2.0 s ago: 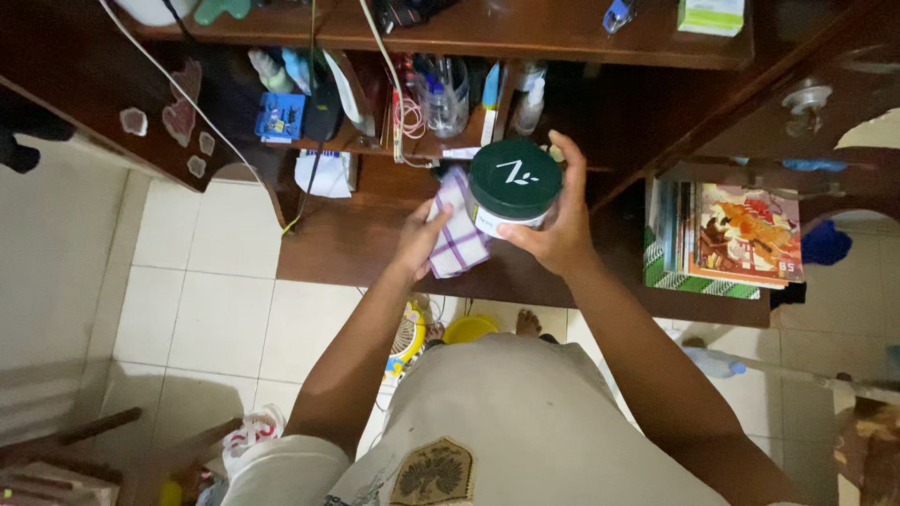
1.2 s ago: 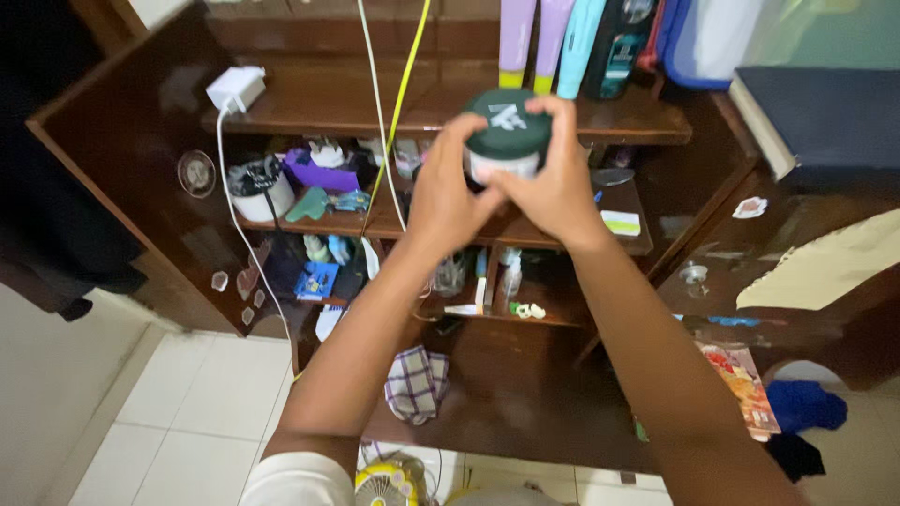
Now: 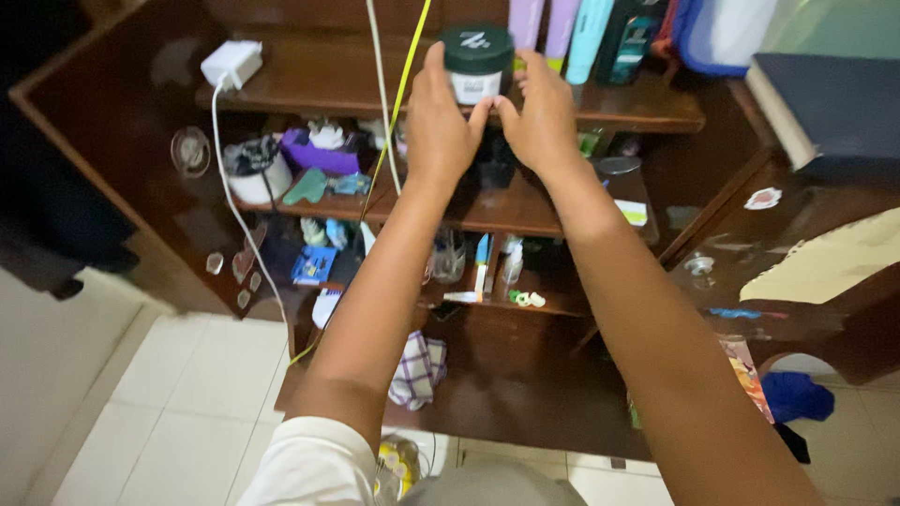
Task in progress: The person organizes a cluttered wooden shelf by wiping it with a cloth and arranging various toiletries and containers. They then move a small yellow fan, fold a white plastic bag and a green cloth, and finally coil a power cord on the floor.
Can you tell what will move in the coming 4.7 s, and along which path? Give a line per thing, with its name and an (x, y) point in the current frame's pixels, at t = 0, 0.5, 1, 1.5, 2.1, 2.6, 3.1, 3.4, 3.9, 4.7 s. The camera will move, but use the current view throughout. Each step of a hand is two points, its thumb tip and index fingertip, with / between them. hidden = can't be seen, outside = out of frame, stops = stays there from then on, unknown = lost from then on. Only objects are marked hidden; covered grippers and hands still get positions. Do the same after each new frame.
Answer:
white and purple checked cloth: (416, 370) (417, 351) (444, 345) (429, 326) (456, 350) (469, 358) (446, 413) stops
small yellow and blue fan: (395, 465) (395, 465) (395, 465) (395, 465) (395, 465) (395, 465) (395, 465) (395, 465) (325, 499) outside
left hand: (487, 106)/(435, 43) (443, 373)/(436, 352) (478, 381)/(461, 348) (461, 363)/(445, 333) (484, 387)/(457, 353) (498, 379)/(469, 352) outside outside outside outside
right hand: (494, 101)/(514, 50) (467, 392)/(469, 362) (513, 424)/(541, 384) (509, 418)/(538, 377) (507, 414)/(534, 371) (514, 402)/(535, 356) (501, 501)/(489, 487) (459, 497)/(457, 488) (362, 483)/(348, 466) outside/(314, 499)

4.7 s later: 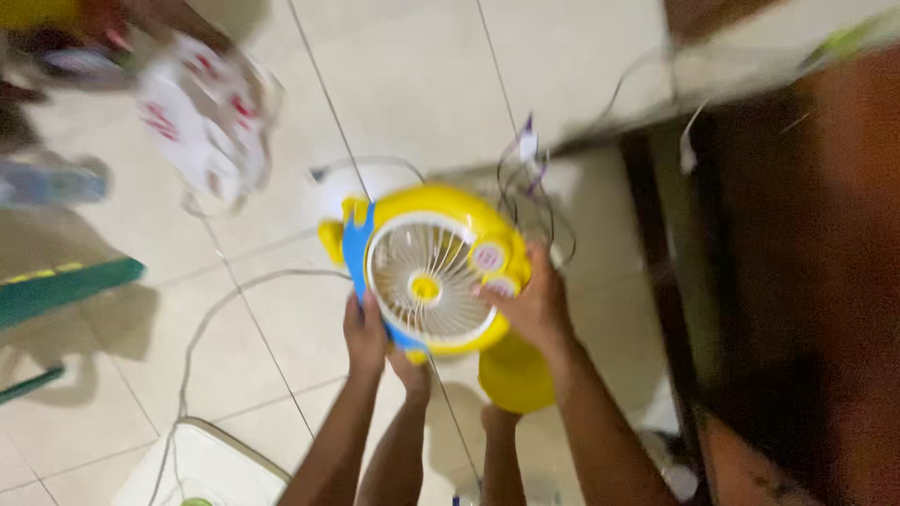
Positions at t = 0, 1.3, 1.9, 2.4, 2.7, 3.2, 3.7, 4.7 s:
small yellow and blue fan: (430, 273) hidden hidden hidden hidden outside outside (360, 274)
left hand: (370, 296)/(374, 284) (628, 345)/(636, 246) (315, 486)/(333, 409) (472, 395)/(412, 316) (553, 492)/(519, 442) outside unknown

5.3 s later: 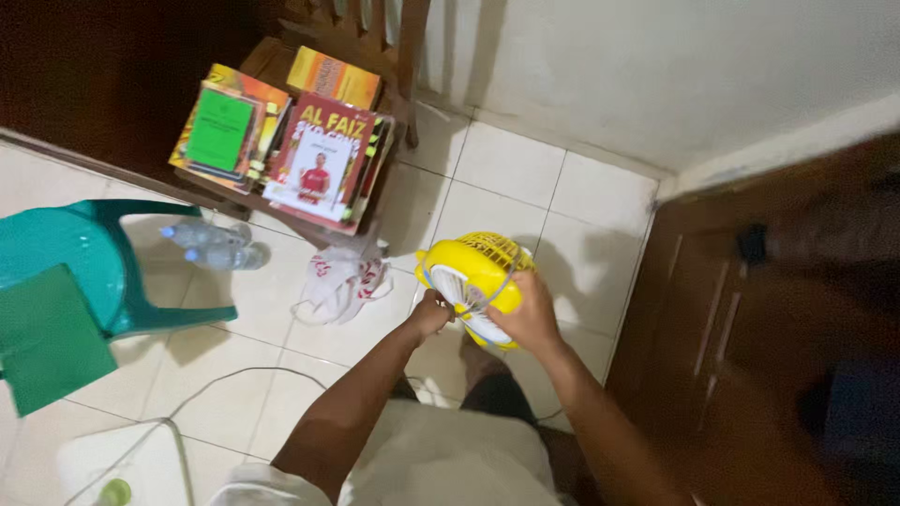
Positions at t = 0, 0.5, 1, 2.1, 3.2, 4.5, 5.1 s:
small yellow and blue fan: (475, 285) (483, 226) (439, 279) (407, 183) stops
white bag with red print: (342, 282) (342, 282) (342, 282) (342, 282) (262, 320) (312, 233) (309, 238)
left hand: (454, 315)/(446, 300) (454, 261)/(455, 260) (416, 274)/(397, 262) (426, 314)/(417, 306) (175, 439)/(143, 413) (179, 224)/(184, 204) (150, 225)/(151, 212)
right hand: (491, 307)/(512, 279) (485, 255)/(492, 221) (446, 265)/(455, 247) (450, 299)/(443, 287) (354, 360)/(305, 290) (367, 251)/(387, 210) (472, 237)/(481, 227)

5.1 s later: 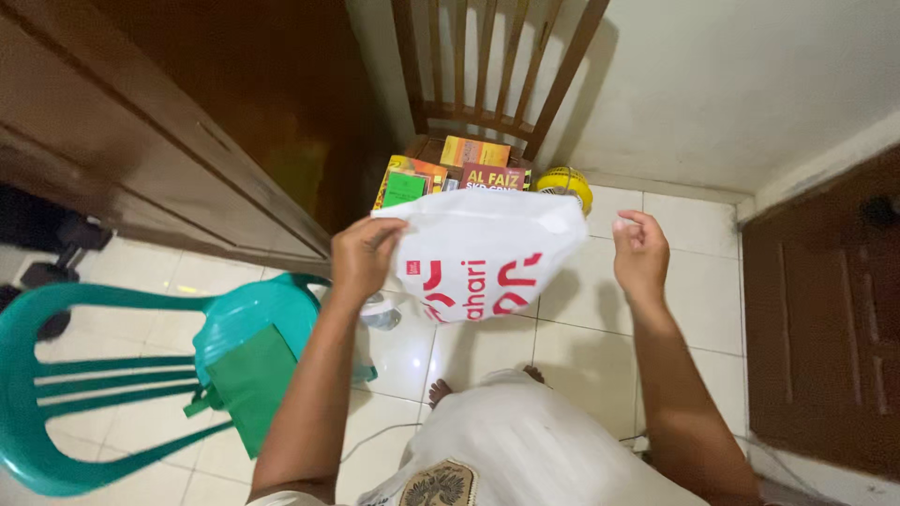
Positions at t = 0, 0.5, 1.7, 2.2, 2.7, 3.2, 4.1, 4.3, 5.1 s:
white bag with red print: (481, 253) (416, 245) (557, 175) (487, 289) (466, 256) (437, 270) (477, 207) (511, 185) (482, 207)
left hand: (400, 236)/(403, 225) (358, 240)/(351, 227) (469, 248)/(480, 230) (427, 264)/(424, 257) (386, 257)/(366, 238) (375, 247)/(371, 228) (344, 175)/(335, 172) (406, 195)/(406, 174) (384, 244)/(380, 208)
right hand: (616, 228)/(620, 220) (493, 234)/(492, 203) (684, 78)/(689, 80) (576, 256)/(576, 250) (568, 258)/(562, 247) (518, 250)/(521, 242) (626, 132)/(621, 132) (661, 81)/(652, 77) (577, 201)/(571, 173)

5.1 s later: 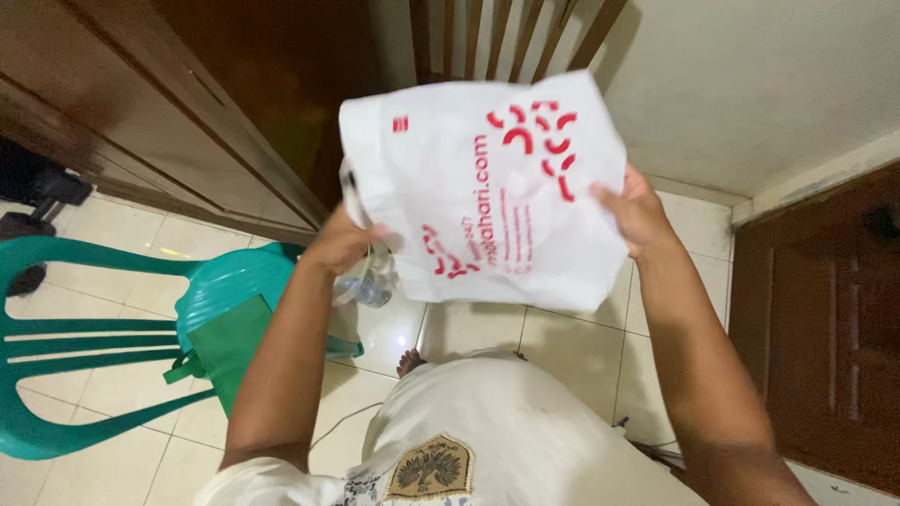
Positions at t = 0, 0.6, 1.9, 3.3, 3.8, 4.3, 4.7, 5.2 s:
white bag with red print: (485, 194) (502, 252) (496, 196) (484, 223) (502, 211) (493, 224) (487, 278) (435, 299)
left hand: (383, 222)/(381, 185) (361, 205)/(369, 186) (411, 183)/(474, 165) (457, 180)/(449, 144) (456, 217)/(447, 178) (450, 226)/(448, 206) (462, 250)/(468, 217) (381, 280)/(374, 271)
right hand: (583, 197)/(580, 169) (660, 201)/(671, 207) (526, 173)/(525, 149) (533, 221)/(525, 178) (538, 198)/(547, 166) (534, 213)/(540, 187) (502, 263)/(493, 250) (445, 269)/(439, 258)

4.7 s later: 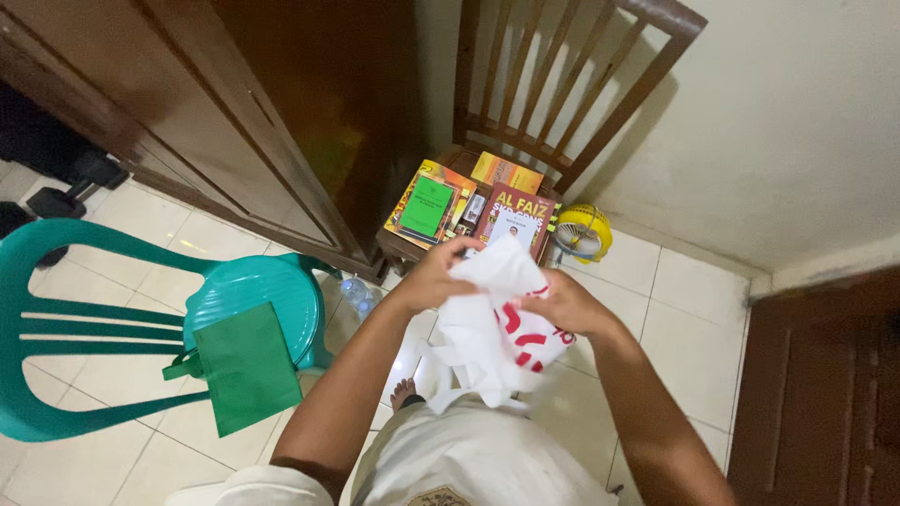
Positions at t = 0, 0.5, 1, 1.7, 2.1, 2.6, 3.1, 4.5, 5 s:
white bag with red print: (498, 320) (442, 330) (426, 338) (448, 333) (452, 305) (461, 252) (554, 230) (609, 316) (698, 280)
green fabric tote bag: (246, 367) (246, 367) (254, 353) (258, 290) (456, 250) (524, 276) (522, 271) (575, 316) (658, 258)
left hand: (478, 290)/(487, 258) (390, 304)/(384, 292) (285, 397)/(298, 409) (328, 326)/(307, 307) (381, 305)/(370, 254) (511, 364)/(492, 269) (534, 334)/(512, 271) (539, 304)/(528, 278) (564, 339)/(560, 326)
right hand: (515, 307)/(507, 292) (457, 304)/(452, 291) (439, 322)/(438, 316) (455, 318)/(456, 314) (494, 274)/(494, 257) (531, 269)/(521, 243) (524, 276)/(531, 259) (590, 322)/(581, 302) (627, 284)/(649, 263)

